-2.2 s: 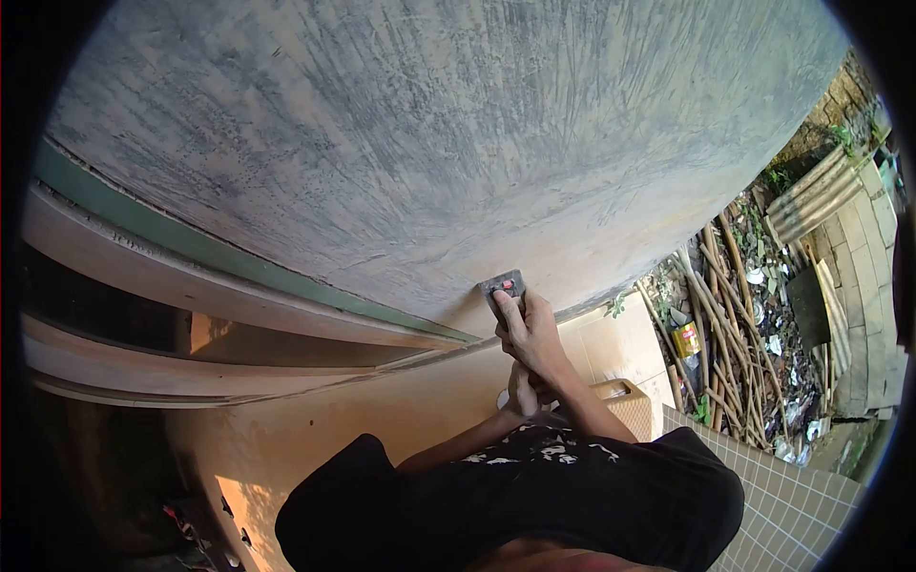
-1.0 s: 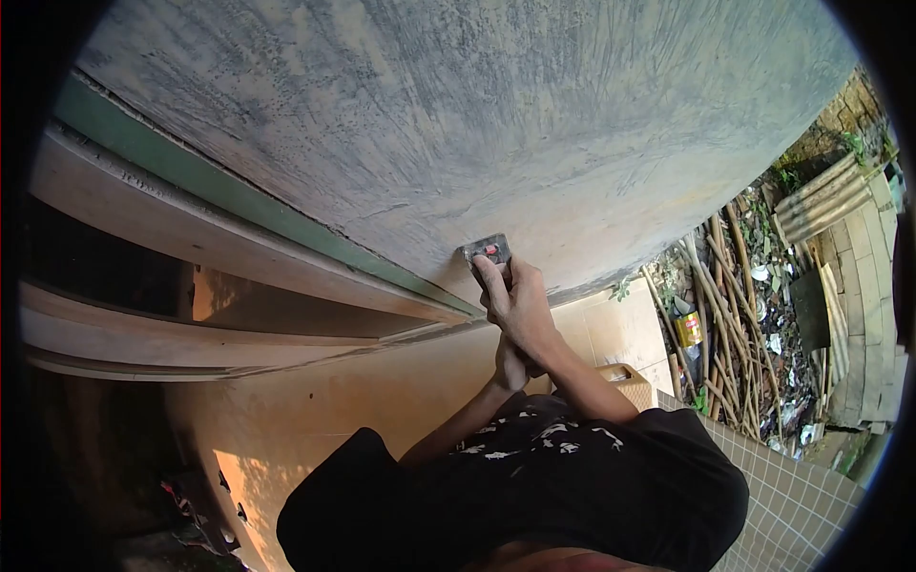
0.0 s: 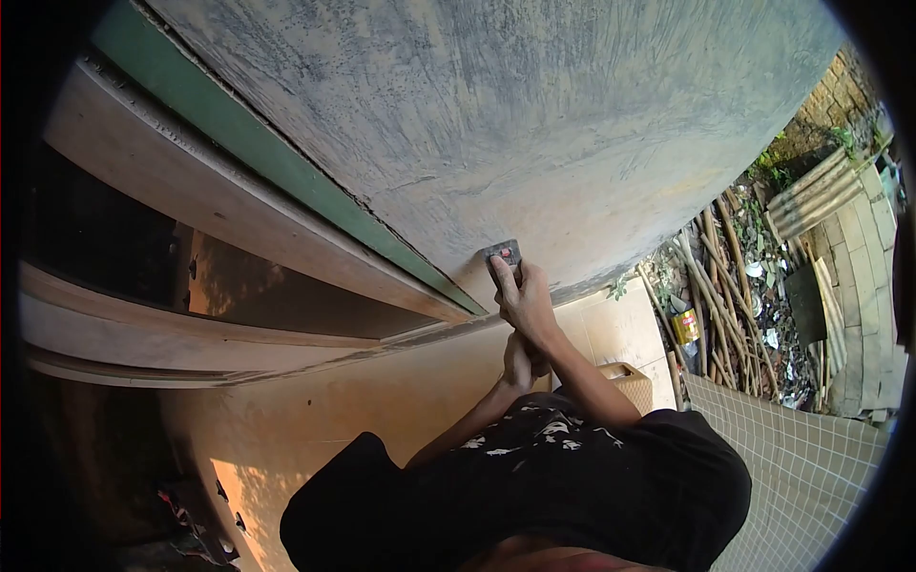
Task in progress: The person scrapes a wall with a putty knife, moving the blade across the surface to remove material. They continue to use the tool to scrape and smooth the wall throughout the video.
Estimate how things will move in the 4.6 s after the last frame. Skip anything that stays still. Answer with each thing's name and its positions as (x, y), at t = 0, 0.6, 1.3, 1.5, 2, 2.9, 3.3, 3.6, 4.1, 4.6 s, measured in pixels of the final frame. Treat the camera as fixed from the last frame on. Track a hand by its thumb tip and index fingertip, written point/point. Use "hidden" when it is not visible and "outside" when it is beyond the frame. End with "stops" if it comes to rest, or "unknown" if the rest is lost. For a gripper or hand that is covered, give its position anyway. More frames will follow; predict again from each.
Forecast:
metal putty knife: (508, 269) (506, 271) (506, 270) (506, 272) (508, 272) (481, 274) (496, 278) (490, 280) (499, 269) (500, 270)
left hand: (514, 322)/(539, 329) (508, 322)/(532, 341) (505, 323)/(530, 328) (509, 322)/(532, 335) (508, 322)/(532, 342) (495, 321)/(519, 315) (495, 323)/(505, 351) (480, 324)/(484, 356) (509, 312)/(519, 336) (509, 311)/(521, 335)
right hand: (497, 260)/(505, 281) (496, 260)/(504, 283) (497, 261)/(505, 284) (498, 260)/(506, 284) (497, 257)/(505, 281) (471, 265)/(483, 280) (486, 267)/(494, 293) (485, 261)/(485, 286) stops

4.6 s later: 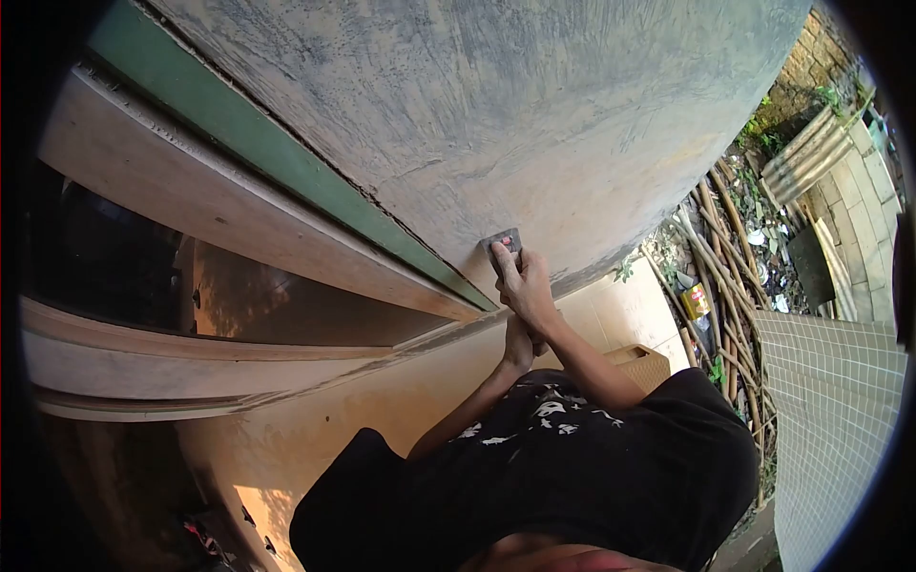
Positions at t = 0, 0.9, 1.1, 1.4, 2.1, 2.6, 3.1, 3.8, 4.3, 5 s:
metal putty knife: (510, 257) (541, 251) (540, 251) (544, 248) (538, 235) (539, 240) (525, 243) (521, 240) (519, 216) (512, 235)
left hand: (523, 298)/(538, 322) (540, 294)/(556, 317) (538, 295)/(555, 313) (547, 284)/(564, 296) (547, 281)/(566, 283) (545, 286)/(568, 307) (530, 289)/(556, 294) (538, 290)/(556, 289) (526, 269)/(555, 274) (524, 286)/(545, 314)
right hand: (495, 243)/(500, 270) (540, 241)/(537, 252) (538, 241)/(538, 258) (538, 233)/(543, 254) (535, 222)/(540, 250) (536, 231)/(539, 257) (527, 231)/(530, 253) (512, 226)/(521, 250) (507, 200)/(510, 229) (502, 223)/(513, 250)

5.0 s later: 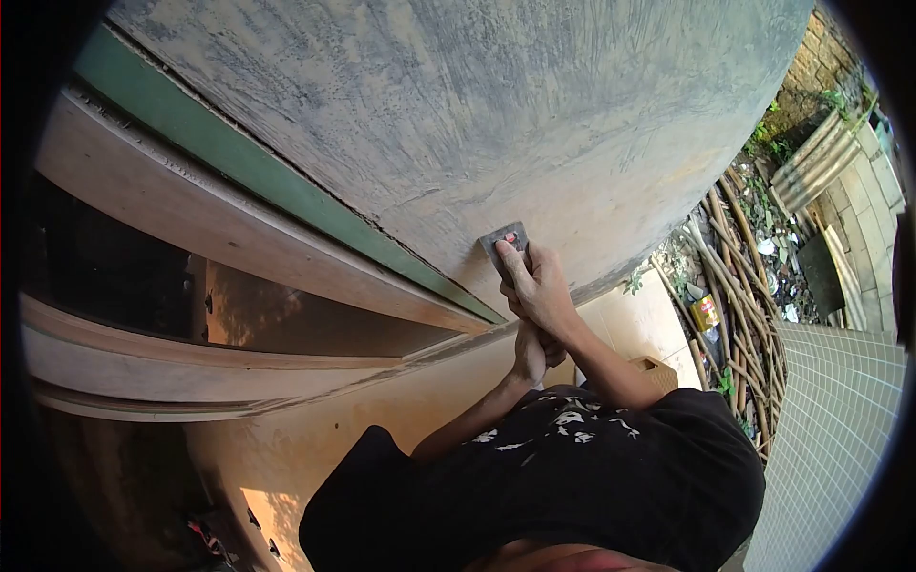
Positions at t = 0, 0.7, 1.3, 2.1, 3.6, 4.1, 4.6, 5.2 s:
metal putty knife: (514, 255) (509, 245) (510, 249) (532, 316) (542, 304) (564, 290) (541, 279) (549, 270)
left hand: (526, 303)/(546, 332) (521, 297)/(549, 309) (523, 301)/(543, 331) (534, 347)/(560, 369) (509, 329)/(547, 310) (515, 322)/(547, 301) (509, 255)/(553, 248) (532, 237)/(575, 254)

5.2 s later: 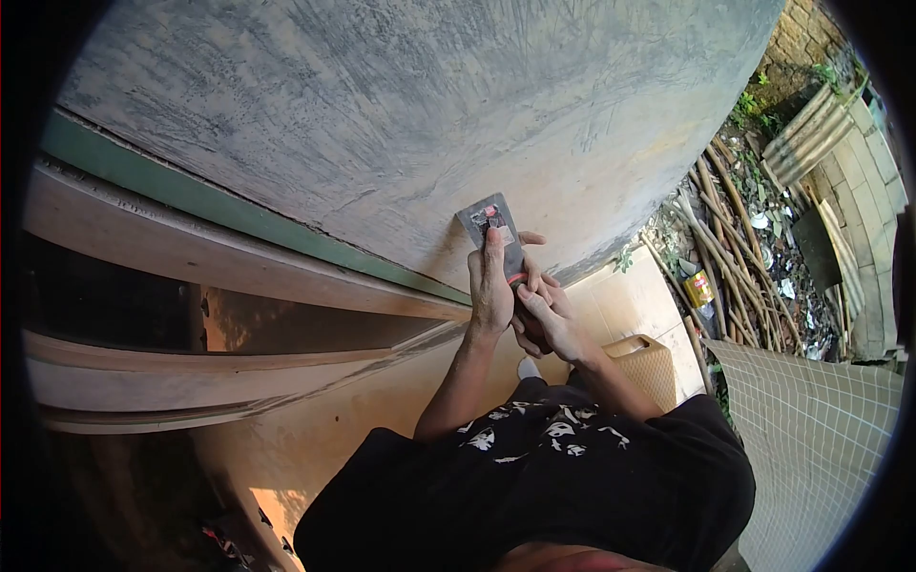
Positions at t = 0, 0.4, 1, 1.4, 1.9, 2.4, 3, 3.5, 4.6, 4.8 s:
left hand: (485, 228)/(537, 241) (488, 225)/(546, 241) (498, 254)/(541, 286) (500, 250)/(541, 293) (499, 246)/(537, 283) (500, 236)/(534, 280) (497, 229)/(531, 275) (501, 236)/(531, 280) (492, 230)/(521, 278) (494, 240)/(522, 283)
right hand: (522, 281)/(516, 301) (534, 281)/(524, 293) (526, 282)/(518, 303) (526, 284)/(518, 311) (520, 284)/(508, 294) (525, 284)/(519, 308) (520, 273)/(511, 293) (524, 283)/(523, 312) (513, 274)/(502, 283) (514, 284)/(503, 292)

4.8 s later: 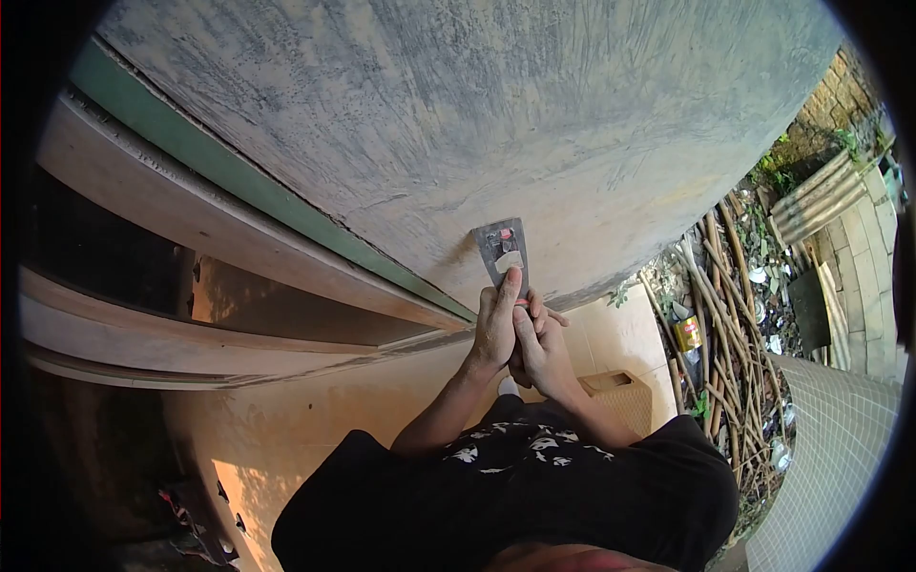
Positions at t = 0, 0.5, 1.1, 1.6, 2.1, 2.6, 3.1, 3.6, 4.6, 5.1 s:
metal putty knife: (512, 280) (509, 280) (509, 284) (491, 270) (499, 288) (499, 276) (499, 290) (487, 280) (481, 282) (485, 292)
left hand: (508, 264)/(528, 311) (501, 257)/(522, 306) (504, 265)/(522, 313) (484, 251)/(505, 300) (493, 271)/(513, 319) (492, 256)/(511, 305) (496, 275)/(510, 321) (485, 261)/(500, 310) (478, 266)/(496, 313) (481, 274)/(494, 322)
right hand: (520, 310)/(507, 315) (515, 309)/(505, 315) (516, 311)/(504, 321) (500, 296)/(493, 305) (505, 319)/(499, 339) (501, 307)/(493, 315) (504, 321)/(495, 336) (494, 307)/(487, 310) (488, 314)/(481, 317) (488, 321)/(483, 332)

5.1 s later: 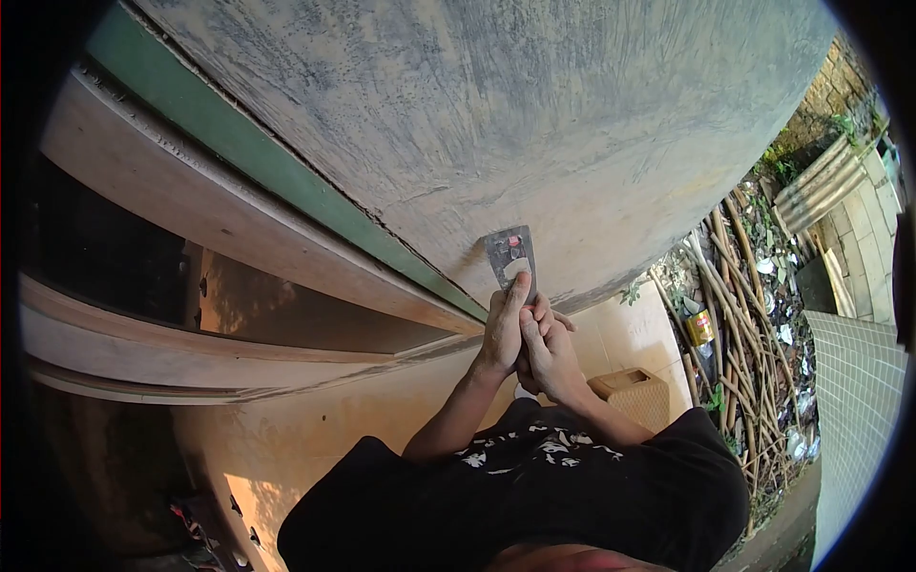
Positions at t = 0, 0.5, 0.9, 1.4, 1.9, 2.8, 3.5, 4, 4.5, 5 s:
metal putty knife: (520, 286) (524, 288) (523, 291) (519, 287) (516, 282) (521, 283) (530, 287) (532, 285) (538, 276) (532, 266)
left hand: (517, 267)/(531, 315) (521, 271)/(537, 315) (522, 272)/(533, 317) (518, 267)/(530, 313) (518, 266)/(535, 311) (517, 264)/(533, 311) (529, 265)/(536, 313) (532, 263)/(539, 309) (538, 251)/(545, 300) (526, 240)/(541, 295)
right hand: (524, 315)/(516, 328) (533, 316)/(519, 328) (530, 317)/(521, 334) (527, 312)/(517, 322) (521, 314)/(513, 314) (526, 316)/(517, 316) (538, 314)/(528, 331) (538, 311)/(529, 331) (545, 301)/(536, 317) (536, 295)/(531, 311)

